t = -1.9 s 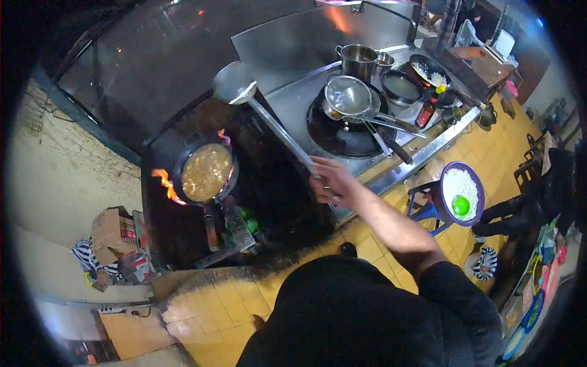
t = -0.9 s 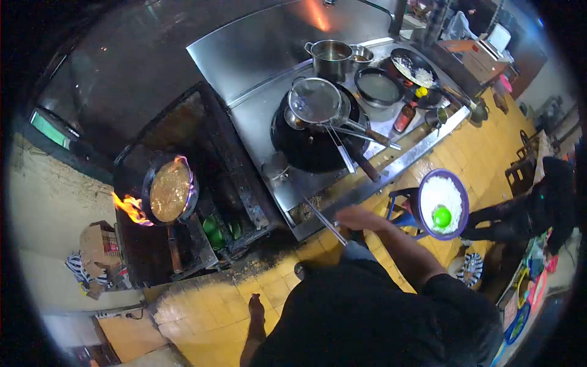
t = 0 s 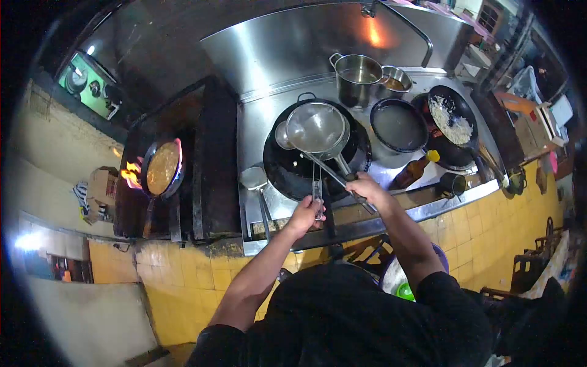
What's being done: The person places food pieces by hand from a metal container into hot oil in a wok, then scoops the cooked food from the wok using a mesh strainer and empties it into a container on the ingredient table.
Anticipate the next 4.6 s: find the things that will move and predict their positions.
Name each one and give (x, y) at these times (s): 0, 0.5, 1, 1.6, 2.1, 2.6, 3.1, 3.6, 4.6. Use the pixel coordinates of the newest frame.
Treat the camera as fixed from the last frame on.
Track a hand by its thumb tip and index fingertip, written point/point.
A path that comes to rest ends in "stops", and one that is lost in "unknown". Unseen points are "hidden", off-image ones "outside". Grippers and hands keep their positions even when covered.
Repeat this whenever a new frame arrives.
wire mesh strainer: (316, 128) (289, 88) (289, 110) (312, 119) (293, 113) (278, 126) (312, 130) (304, 128) (304, 128)
perforated steel skimmer: (332, 139) (341, 103) (322, 131) (325, 137) (325, 132) (344, 114) (343, 110) (299, 106) (166, 138)
left hand: (319, 199)/(321, 202) (283, 191)/(288, 194) (286, 203)/(290, 207) (312, 205)/(316, 209) (296, 201)/(301, 204) (280, 208)/(284, 212) (298, 201)/(301, 204) (221, 272)/(227, 268) (183, 313)/(186, 313)
right hand: (347, 184)/(352, 183) (355, 175)/(360, 169) (324, 187)/(327, 188) (314, 186)/(314, 199) (326, 194)/(331, 194) (352, 186)/(354, 184) (350, 199)/(353, 192) (301, 214)/(304, 209) (159, 215)/(164, 215)

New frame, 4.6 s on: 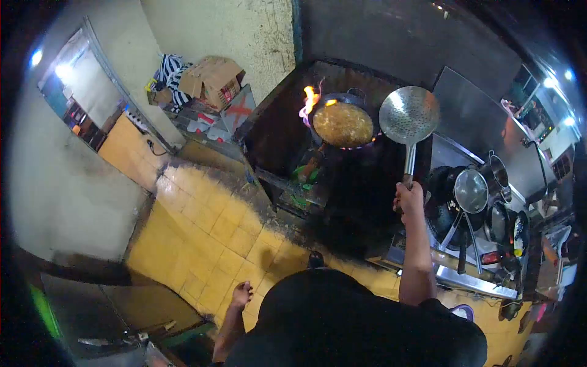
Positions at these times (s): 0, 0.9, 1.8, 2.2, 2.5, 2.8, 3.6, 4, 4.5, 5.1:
perforated steel skimmer: (409, 116) (350, 114) (330, 112) (332, 112) (338, 114) (339, 113) (332, 101) (328, 104) (334, 101) (341, 102)
left hand: (247, 280)/(249, 282) (210, 215)/(213, 218) (246, 222)/(246, 225) (300, 212)/(300, 218) (310, 209)/(312, 213) (312, 207)/(315, 211) (318, 211)/(313, 211) (264, 224)/(262, 225) (227, 238)/(223, 240) (232, 241)/(228, 243)
right hand: (398, 181)/(402, 185) (339, 156)/(340, 160) (333, 153)/(333, 156) (332, 166)/(333, 166) (337, 176)/(338, 173) (342, 175)/(341, 171) (340, 164)/(339, 159) (328, 165)/(328, 162) (320, 160)/(323, 157) (329, 158)/(334, 153)

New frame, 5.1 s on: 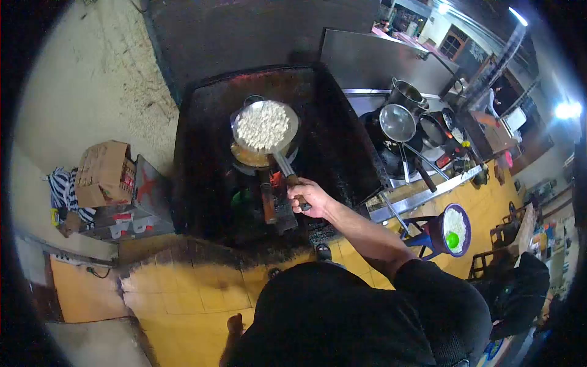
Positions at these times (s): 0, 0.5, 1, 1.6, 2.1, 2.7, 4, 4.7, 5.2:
perforated steel skimmer: (265, 127) (266, 107) (284, 105) (296, 130) (336, 120) (421, 96) (415, 112) (418, 111) (426, 92)
left hand: (241, 310)/(239, 314) (266, 286)/(264, 287) (281, 307)/(280, 312) (298, 278)/(296, 279) (401, 206)/(397, 206) (412, 173)/(411, 177) (413, 172)/(413, 174) (410, 173)/(411, 174) (406, 190)/(406, 195)
right hand: (290, 190)/(289, 182) (309, 176)/(306, 170) (325, 175)/(321, 167) (324, 184)/(321, 180) (347, 162)/(351, 163) (442, 146)/(437, 141) (433, 159)/(434, 152) (433, 157)/(436, 149) (437, 143)/(435, 140)

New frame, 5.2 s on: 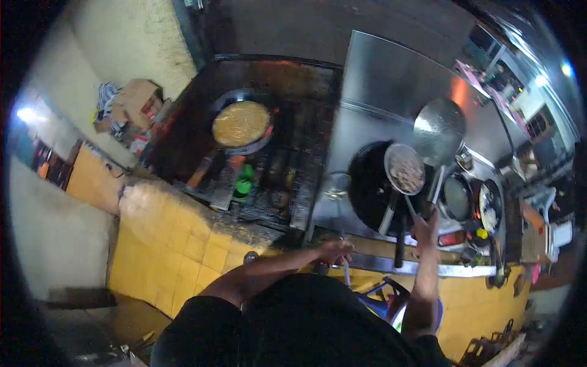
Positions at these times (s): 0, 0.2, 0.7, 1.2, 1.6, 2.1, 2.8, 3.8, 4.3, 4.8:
perforated steel skimmer: (438, 132) (386, 92) (240, 96) (209, 119) (211, 116) (229, 110) (213, 118) (218, 104) (228, 110) (205, 120)
left hand: (347, 243)/(349, 248) (287, 258)/(290, 257) (181, 243)/(184, 246) (182, 263)/(188, 267) (178, 236)/(184, 238) (200, 247)/(203, 248) (183, 252)/(189, 256) stops
right hand: (423, 209)/(425, 203) (382, 204)/(389, 190) (264, 150)/(274, 141) (212, 162)/(215, 162) (211, 158)/(212, 158) (238, 157)/(241, 158) (227, 161)/(230, 161) (240, 149)/(244, 147) (253, 151)/(257, 147) (223, 160)/(225, 162)

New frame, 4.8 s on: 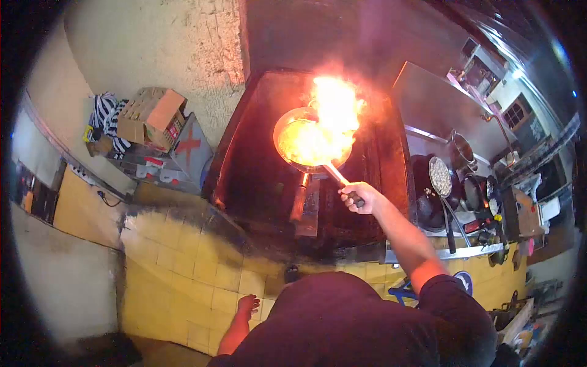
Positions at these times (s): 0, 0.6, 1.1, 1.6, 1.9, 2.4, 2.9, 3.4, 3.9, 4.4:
perforated steel skimmer: (310, 144) (317, 134) (327, 137) (323, 117) (331, 124) (329, 131) (318, 137) (329, 145) (357, 144) (453, 136)
left hand: (252, 292)/(257, 293) (247, 292)/(251, 293) (254, 286)/(254, 286) (258, 285)/(257, 285) (258, 282)/(258, 282) (258, 286)/(257, 286) (249, 286)/(253, 288) (258, 294)/(259, 289) (280, 284)/(279, 283) (310, 284)/(309, 284)
right hand: (343, 188)/(344, 190) (327, 194)/(327, 194) (328, 208)/(331, 202) (327, 203)/(329, 195) (334, 198)/(336, 192) (338, 203)/(338, 196) (334, 203)/(334, 197) (335, 213)/(336, 209) (358, 195)/(359, 197) (457, 202)/(456, 199)

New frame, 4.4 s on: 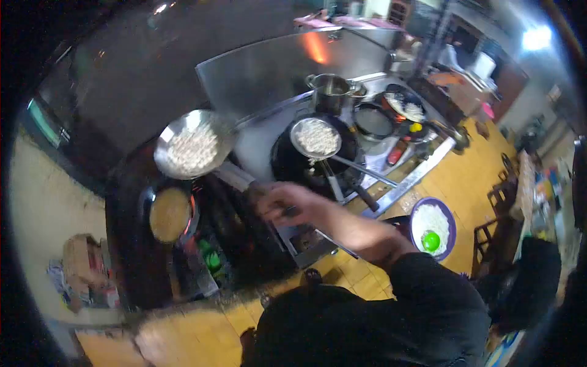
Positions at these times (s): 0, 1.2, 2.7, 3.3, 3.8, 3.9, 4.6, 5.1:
perforated steel skimmer: (194, 144) (321, 116) (147, 199) (139, 238) (129, 225) (127, 225) (133, 218) (141, 208)
left hand: (253, 323)/(256, 321) (259, 331)/(262, 330) (226, 350)/(230, 350) (234, 356)/(238, 354) (233, 356)/(238, 355) (233, 355)/(238, 354) (235, 347)/(234, 345) (232, 344)/(236, 343)
right hand: (267, 204)/(266, 201) (349, 169)/(350, 164) (197, 231)/(198, 220) (172, 264)/(174, 264) (167, 258)/(167, 258) (166, 260)/(166, 259) (173, 272)/(173, 269) (185, 257)/(186, 254)

